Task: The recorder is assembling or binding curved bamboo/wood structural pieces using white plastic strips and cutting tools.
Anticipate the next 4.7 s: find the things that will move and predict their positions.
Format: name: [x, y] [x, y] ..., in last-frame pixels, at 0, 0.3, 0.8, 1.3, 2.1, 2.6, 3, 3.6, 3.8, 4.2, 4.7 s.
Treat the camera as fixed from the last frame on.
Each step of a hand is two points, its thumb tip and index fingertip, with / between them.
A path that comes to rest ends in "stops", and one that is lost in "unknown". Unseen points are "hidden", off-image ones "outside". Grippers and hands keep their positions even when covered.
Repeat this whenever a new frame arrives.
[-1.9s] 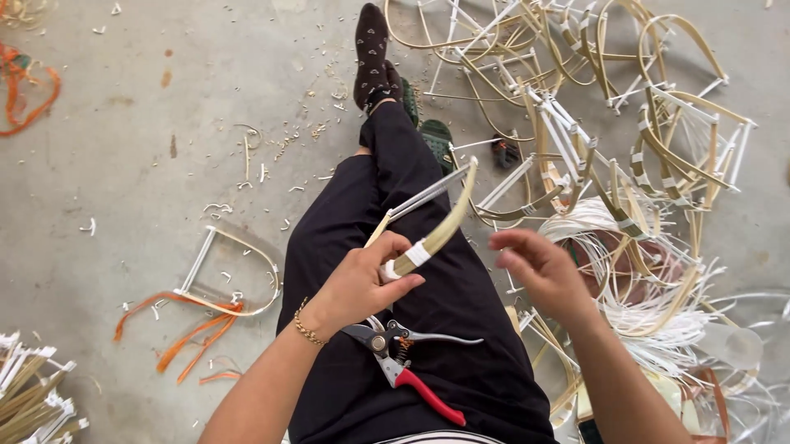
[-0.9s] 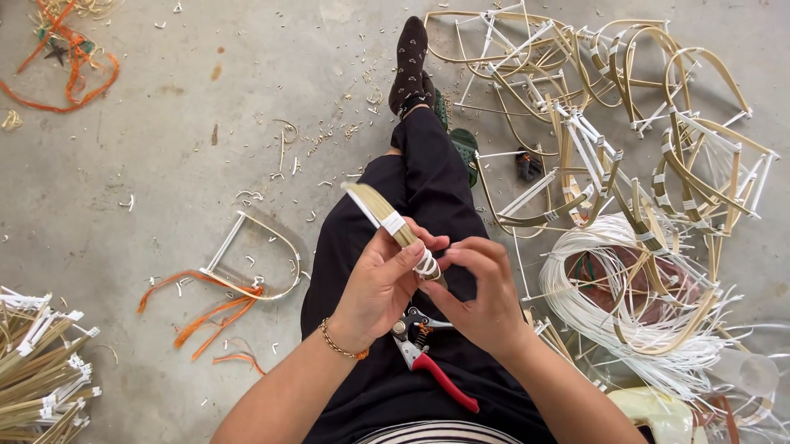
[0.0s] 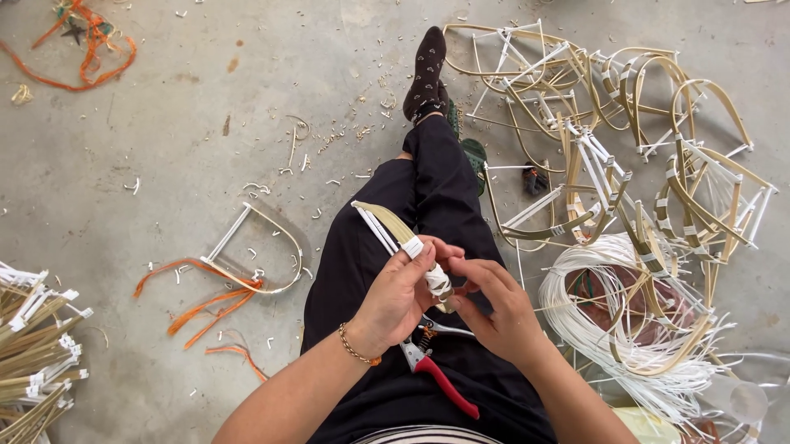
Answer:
curved bamboo frame with white bindings: [405, 244] [410, 242] [437, 224] [407, 228] [448, 244] [452, 284] [445, 274] [442, 263] [453, 184] [460, 242] [453, 282]
left hand: [427, 245]/[443, 252] [436, 243]/[450, 250] [465, 235]/[484, 248] [431, 231]/[450, 243] [408, 246]/[467, 282] [428, 282]/[436, 295] [438, 294]/[434, 288] [429, 280]/[422, 283] [382, 209]/[415, 214] [428, 223]/[423, 196] [444, 287]/[440, 277]
right hand: [451, 299]/[453, 264] [457, 289]/[459, 270] [471, 355]/[472, 352] [456, 297]/[454, 285] [499, 269]/[496, 236] [487, 281]/[483, 274] [463, 284]/[463, 253] [471, 268]/[464, 251] [473, 259]/[497, 210] [528, 239]/[502, 253] [480, 291]/[474, 282]

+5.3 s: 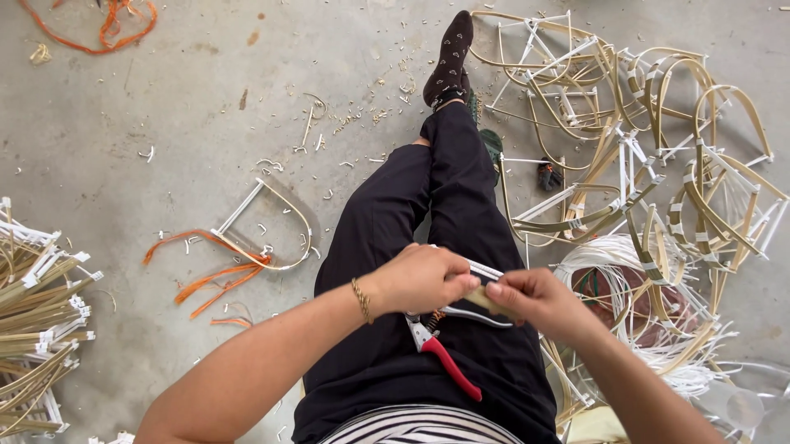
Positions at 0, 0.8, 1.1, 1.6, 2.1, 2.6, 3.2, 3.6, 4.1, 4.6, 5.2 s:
curved bamboo frame with white bindings: [481, 290] [503, 283] [512, 257] [498, 276] [495, 256] [463, 265] [440, 271] [439, 271] [439, 270] [464, 271] [454, 276]
left hand: [476, 284]/[456, 292] [496, 273]/[479, 292] [504, 241]/[494, 260] [459, 295]/[473, 288] [478, 277]/[490, 254] [424, 244]/[427, 254] [410, 266]/[407, 275] [398, 261]/[395, 262] [394, 261]/[391, 263] [427, 265]/[424, 257] [438, 279]/[425, 270]
right hand: [494, 288]/[499, 312] [518, 282]/[526, 300] [539, 250]/[537, 268] [556, 252]/[579, 267] [545, 241]/[561, 265] [516, 273]/[509, 280] [447, 276]/[449, 263] [615, 324]/[618, 324] [611, 328]/[612, 334] [710, 183]/[692, 185] [570, 205]/[572, 199]

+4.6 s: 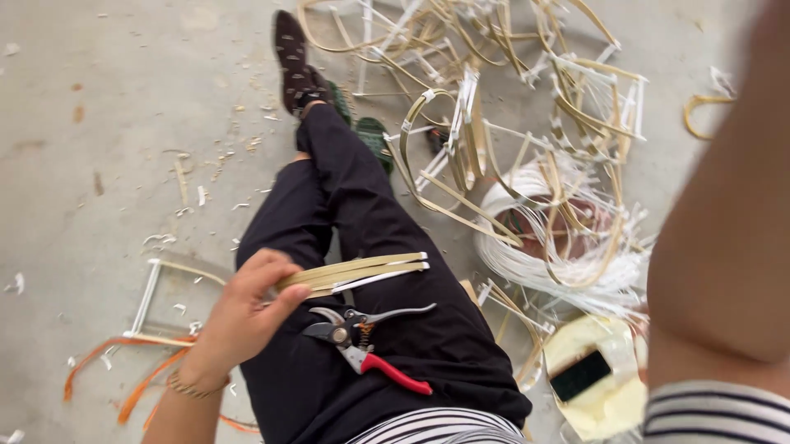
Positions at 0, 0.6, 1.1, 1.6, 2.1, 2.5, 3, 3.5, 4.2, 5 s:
curved bamboo frame with white bindings: [346, 274] [330, 289] [329, 276] [327, 284] [314, 288] [353, 282] [308, 281] [310, 295] [328, 293] [324, 310]
single white plastic strip: hidden [351, 222] [309, 126] [388, 336] [374, 289] [322, 207] [294, 217] [402, 298] [373, 178] [384, 311]
left hand: [304, 287]/[301, 279] [313, 300]/[302, 295] [321, 288]/[307, 272] [318, 303]/[318, 276] [317, 297]/[318, 274] [331, 308]/[318, 282] [320, 287]/[318, 269] [321, 308]/[317, 285] [309, 309]/[308, 288] [318, 335]/[309, 311]
right hand: [522, 98]/[514, 104] [421, 165]/[423, 157] [404, 245]/[408, 231] [335, 291]/[342, 302] [331, 302]/[334, 293] [338, 247]/[350, 253] [322, 312]/[312, 315] [334, 270]/[345, 270] [361, 224]/[364, 222] [309, 263]/[324, 274]

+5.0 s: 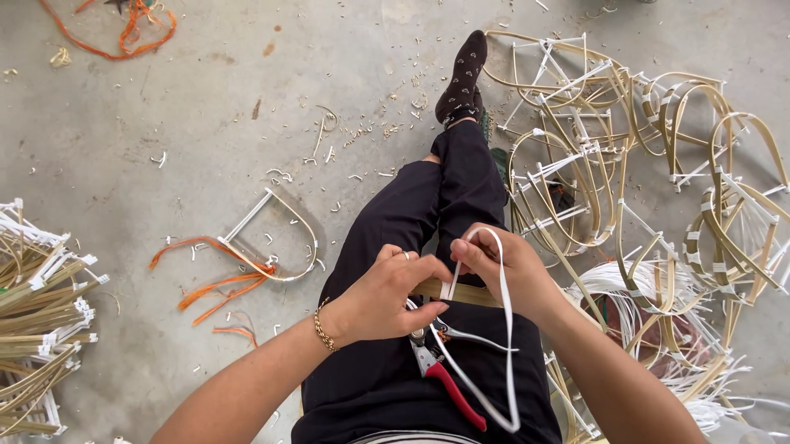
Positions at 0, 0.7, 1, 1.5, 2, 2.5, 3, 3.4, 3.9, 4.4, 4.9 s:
curved bamboo frame with white bindings: [457, 292] [443, 283] [441, 291] [469, 292] [463, 240] [415, 235] [459, 248] [470, 255] [466, 257] [470, 261] [456, 243]
single white plastic strip: [506, 321] [423, 200] [460, 351] [478, 282] [426, 191] [558, 259] [551, 256] [490, 235] [496, 228] [491, 248] [507, 273]
left hand: [442, 310]/[443, 286] [433, 292]/[438, 276] [435, 305]/[441, 287] [431, 288]/[452, 279] [422, 243]/[435, 240] [383, 241]/[399, 249] [413, 263]/[424, 273] [423, 273]/[436, 284] [426, 273]/[439, 286] [426, 275]/[436, 289] [424, 267]/[438, 275]
right hand: [458, 245]/[460, 261] [461, 307]/[450, 304] [451, 321]/[455, 311] [453, 247]/[454, 264] [472, 228]/[457, 212] [732, 271]/[737, 305] [517, 280]/[514, 267] [453, 271]/[455, 264] [447, 276]/[448, 268] [440, 282]/[444, 272] [441, 307]/[437, 285]

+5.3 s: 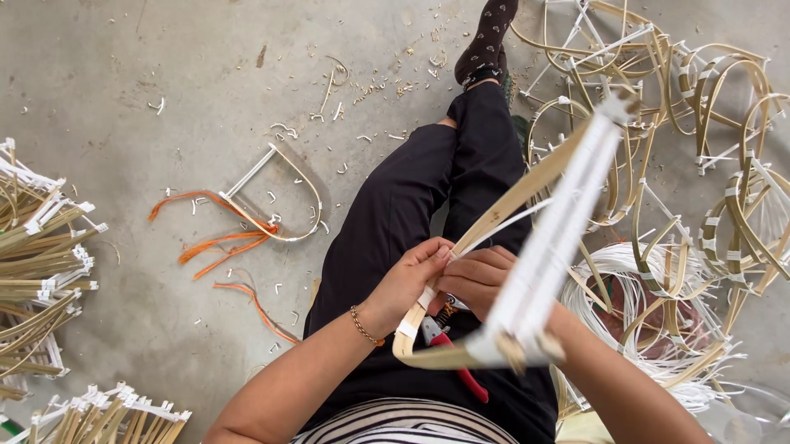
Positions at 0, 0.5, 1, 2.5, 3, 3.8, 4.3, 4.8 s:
curved bamboo frame with white bindings: [494, 247] [503, 240] [395, 142] [442, 186] [426, 177] [430, 167] [439, 170] [441, 175]
single white plastic strip: [500, 228] [488, 240] [466, 300] [548, 275] [491, 207] [495, 197] [502, 199] [506, 202]
coiled bundle of white plastic strips: [636, 327] [636, 327] [636, 327] [636, 327] [667, 318] [630, 328] [640, 337] [655, 322]
green-handled scissors: hidden hidden hidden [628, 301] [625, 308] [622, 318] [651, 332] [668, 343]
curved bamboo frame with white bindings: [672, 331] [672, 331] [672, 331] [672, 331] [672, 331] [672, 331] [696, 320] [731, 338]
left hand: [446, 248]/[461, 262] [440, 245]/[455, 258] [406, 182]/[413, 186] [451, 210]/[458, 221] [429, 204]/[438, 217] [438, 202]/[448, 215] [444, 207]/[455, 221] [448, 210]/[458, 224]
right hand: [461, 309]/[440, 284] [448, 294]/[449, 283] [578, 358]/[566, 344] [588, 320]/[577, 322] [631, 286]/[633, 280] [616, 327]/[614, 327] [638, 344]/[645, 348] [667, 309]/[698, 303]

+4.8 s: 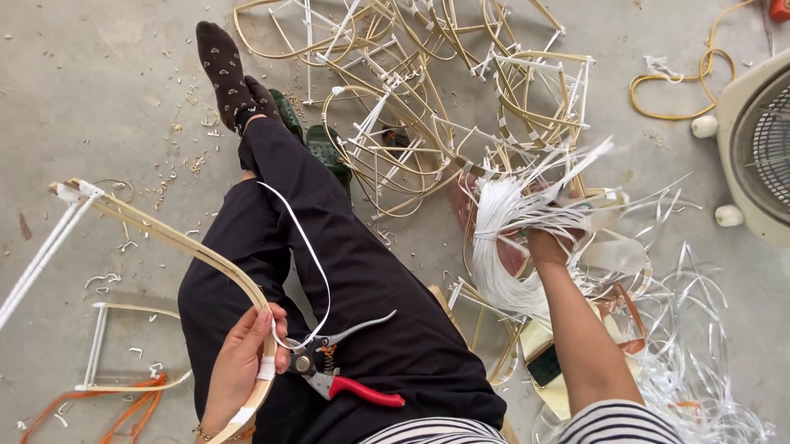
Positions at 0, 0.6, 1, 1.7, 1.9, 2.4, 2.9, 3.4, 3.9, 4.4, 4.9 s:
curved bamboo frame with white bindings: [228, 284] [228, 284] [236, 289] [236, 298] [246, 298] [247, 290] [260, 285] [258, 280] [207, 320] [232, 335] [252, 327]
single white plastic strip: [315, 257] [316, 260] [311, 260] [295, 267] [307, 264] [316, 254] [319, 255] [323, 254] [286, 261] [247, 253] [229, 292]
coiled bundle of white plastic strips: [518, 241] [480, 241] stops
green-handled scissors: [526, 268] [539, 291] [522, 289] [477, 270] [452, 258] [452, 258] [452, 258] [438, 258] [392, 286] [390, 317] [339, 376]
curved bamboo frame with white bindings: [574, 216] [570, 316] [566, 271] [464, 201] [431, 268] [429, 273] [562, 160] hidden hidden hidden hidden
left hand: [260, 310]/[281, 312] [265, 313]/[285, 318] [285, 301]/[305, 308] [294, 305]/[312, 314] [293, 304]/[310, 315] [291, 300]/[310, 306] [297, 291]/[315, 298] [289, 296]/[308, 302] [252, 308]/[271, 309] [262, 316]/[282, 308] [289, 318]/[315, 315]
right hand: [522, 222]/[538, 204] [524, 294]/[530, 286] [513, 266]/[513, 238] [476, 244]/[489, 223] [469, 238]/[470, 222] [447, 249]/[427, 257] [601, 241]/[594, 213] [452, 259]/[445, 247] [406, 263]/[400, 257] [423, 299]/[406, 262] [371, 336]/[361, 305]

